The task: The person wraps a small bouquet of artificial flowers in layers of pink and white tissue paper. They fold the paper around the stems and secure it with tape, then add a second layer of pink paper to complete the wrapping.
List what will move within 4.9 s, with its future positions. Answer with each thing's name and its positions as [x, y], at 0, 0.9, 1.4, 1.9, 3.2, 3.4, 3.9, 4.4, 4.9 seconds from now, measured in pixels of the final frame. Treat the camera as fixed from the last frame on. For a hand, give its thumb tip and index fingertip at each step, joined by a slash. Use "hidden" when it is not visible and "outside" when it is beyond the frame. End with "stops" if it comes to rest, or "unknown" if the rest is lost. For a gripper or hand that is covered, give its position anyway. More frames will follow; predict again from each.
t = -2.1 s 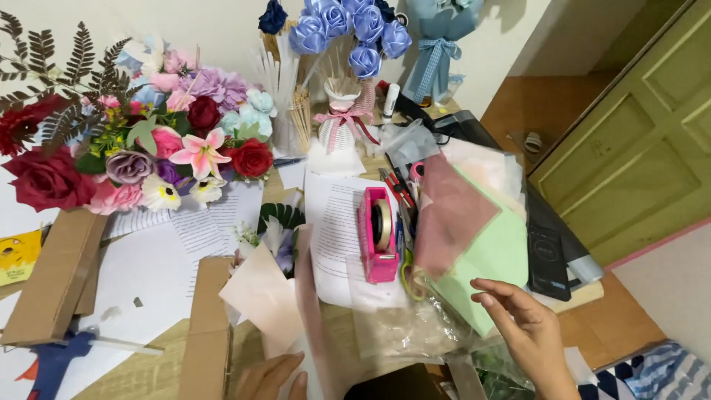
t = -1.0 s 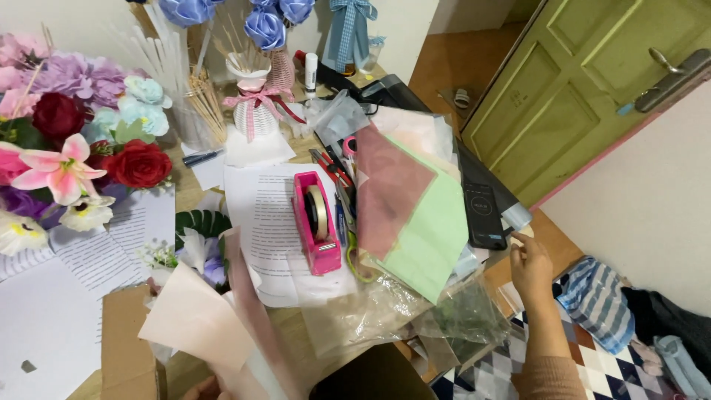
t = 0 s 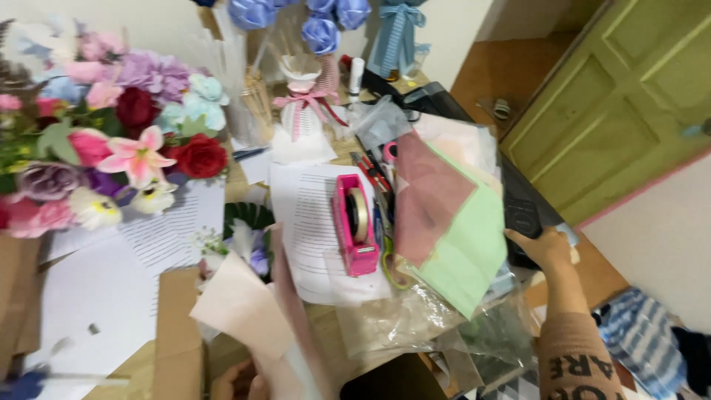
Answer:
pale pink paper sheet: [244, 307] [244, 307] [244, 307] [242, 307] [249, 289] [232, 294] [213, 296] [177, 272] [248, 332]
small wrapped purple flower bouquet: [272, 317] [272, 317] [272, 317] [275, 337] [291, 326] [288, 322] [291, 312] [282, 293] [282, 305]
left hand: [260, 376]/[254, 361] [254, 376]/[248, 361] [246, 374]/[244, 359] [268, 384]/[237, 352] [297, 363]/[275, 338] [296, 361]/[274, 338] [298, 358]/[275, 333] [300, 352]/[275, 328] [252, 342]/[246, 310]
right hand: [506, 230]/[541, 236] [508, 228]/[535, 237] [480, 222]/[504, 199] [290, 385]/[296, 312] [292, 271]/[300, 236] [263, 267]/[269, 227] [216, 258]/[221, 213] [171, 237]/[170, 191] outside

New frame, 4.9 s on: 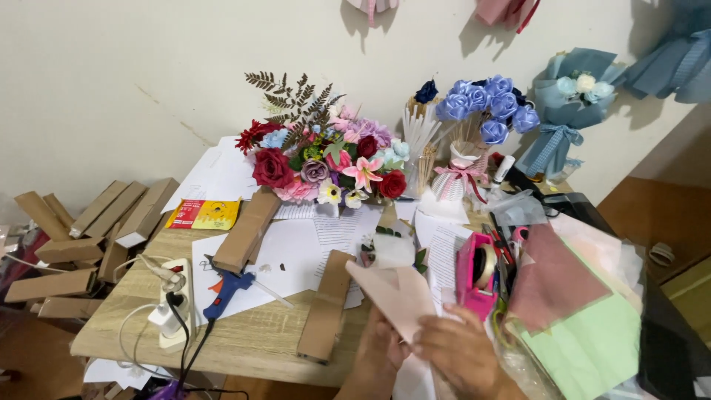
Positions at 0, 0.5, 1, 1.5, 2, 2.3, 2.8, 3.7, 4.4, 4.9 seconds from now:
pale pink paper sheet: [396, 298] [420, 334] [434, 344] [434, 351] [445, 361] [449, 362] [371, 336] [334, 323] [347, 333] [348, 318]
translucent white tissue piece: [394, 258] [431, 342] [444, 342] [458, 366] [489, 341] [497, 342] [616, 274] [519, 196] [503, 207] [497, 211]
left hand: [393, 309]/[389, 290] [432, 359]/[437, 342] [452, 361]/[453, 341] [457, 369]/[457, 360] [459, 378]/[461, 369] [460, 383]/[460, 370] [367, 253]/[388, 240] [351, 276]/[364, 270] [357, 257]/[381, 249] [356, 325]/[343, 314]
right hand: [434, 343]/[424, 345] [481, 354]/[509, 310] [474, 360]/[482, 325] [474, 376]/[490, 323] [488, 351]/[497, 320] [495, 353]/[504, 337] [600, 289]/[604, 290] [538, 195]/[546, 191] [507, 214]/[503, 213] [493, 194]/[504, 180]

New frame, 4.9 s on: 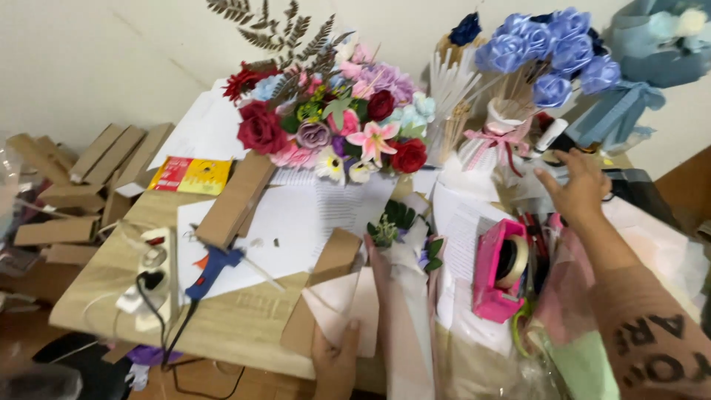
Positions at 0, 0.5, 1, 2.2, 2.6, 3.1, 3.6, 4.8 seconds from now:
pale pink paper sheet: [347, 309] [405, 343] [467, 391] [476, 397] [383, 348] [345, 353] [333, 352] [331, 354]
plastic pack of pink and green wrapping papers: [600, 311] [600, 311] [600, 311] [600, 311] [600, 311] [608, 308] [610, 308] [615, 299]
left hand: [353, 322]/[341, 304] [401, 358]/[419, 343] [461, 399]/outside outside/[480, 386] [403, 361]/[387, 336] [361, 360]/[352, 340] [350, 361]/[340, 342] [349, 363]/[340, 351]
right hand: [536, 174]/[554, 155] [426, 388]/[430, 359] outside outside [585, 365]/[574, 361] [478, 352]/[481, 341] [529, 363]/[530, 351] [529, 377]/[527, 353]

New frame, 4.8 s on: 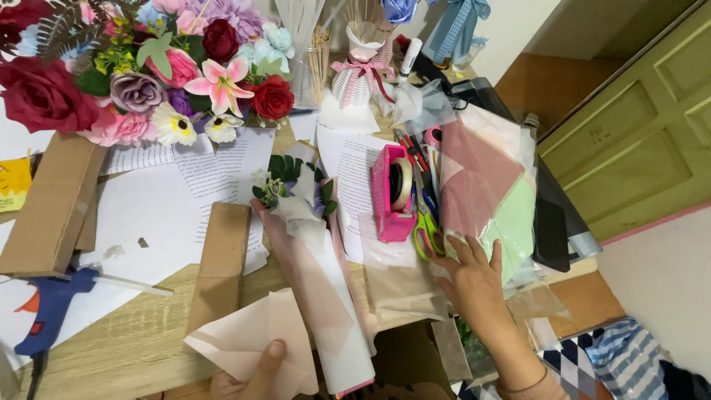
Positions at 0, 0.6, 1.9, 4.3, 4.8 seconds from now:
pale pink paper sheet: [258, 342] [262, 343] [372, 307] hidden [402, 282]
plastic pack of pink and green wrapping papers: [489, 194] [490, 200] [527, 212] [520, 195] [540, 195]
left hand: [279, 343]/[268, 334] [281, 342]/[273, 341] [381, 309]/[373, 330] unknown
right hand: [441, 282]/[436, 263] [418, 281]/[411, 261] [399, 334]/[395, 308] [586, 225]/[582, 223] [529, 259]/[554, 208]

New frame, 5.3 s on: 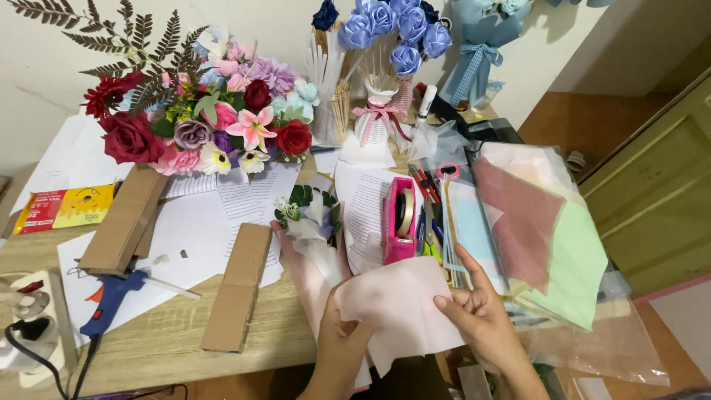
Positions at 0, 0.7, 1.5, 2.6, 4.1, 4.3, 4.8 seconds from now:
pale pink paper sheet: [400, 309] [422, 322] [414, 329] [497, 234] hidden hidden hidden
small wrapped purple flower bouquet: [319, 270] [319, 270] [319, 270] [319, 270] [330, 291] [329, 287] [332, 284]
plastic pack of pink and green wrapping papers: [539, 231] [539, 231] [539, 231] [564, 220] [530, 221] stops
left hand: [379, 316]/[366, 281] [396, 362]/[411, 316] [394, 335]/[386, 304] [485, 226]/[474, 196] [337, 308]/[313, 268] stops
right hand: [438, 300]/[458, 246] [437, 386]/[422, 375] [487, 294]/[482, 271] [544, 243]/[539, 206] [328, 290]/[320, 277] [328, 280]/[330, 273] [325, 266]/[330, 252]

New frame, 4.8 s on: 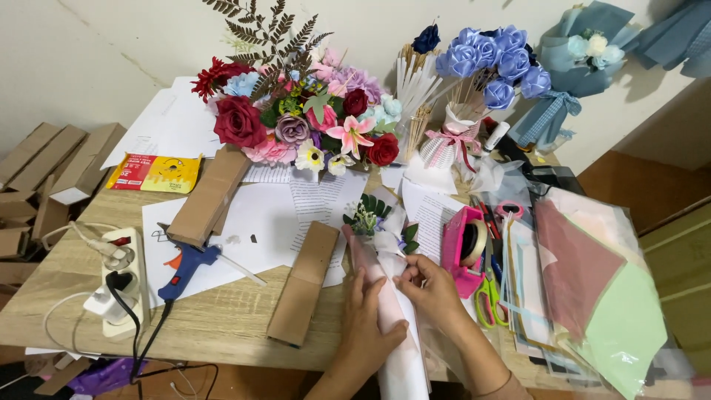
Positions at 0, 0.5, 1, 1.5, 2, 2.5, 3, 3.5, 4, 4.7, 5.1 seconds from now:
small wrapped purple flower bouquet: [389, 298] [392, 298] [389, 279] [382, 281] [383, 278] [385, 279] [384, 274] [385, 286] [384, 305] [386, 321] [386, 318]
translucent white tissue piece: [388, 253] [411, 278] [449, 301] [491, 165] [474, 180] stops
translucent white tissue piece: [394, 222] [394, 222] [394, 222] [394, 222] [390, 222] [441, 169] [436, 180] stops
left hand: [406, 326]/[386, 279] [391, 284]/[382, 251] [429, 295]/[438, 280] [367, 285]/[366, 272] [391, 302]/[394, 290] [391, 299]/[394, 293] [392, 296]/[391, 290] [381, 291]/[379, 284] [400, 332]/[359, 286] [413, 352]/[417, 313] [412, 352]/[411, 312]
right hand: [395, 279]/[400, 266] [417, 289]/[422, 289] [449, 311]/[452, 303] [490, 174]/[490, 160] [396, 255]/[382, 225] [473, 157]/[466, 147] [487, 181]/[477, 167] [486, 174]/[486, 160] [411, 341]/[413, 306] [410, 336]/[409, 314] [410, 327]/[414, 318]

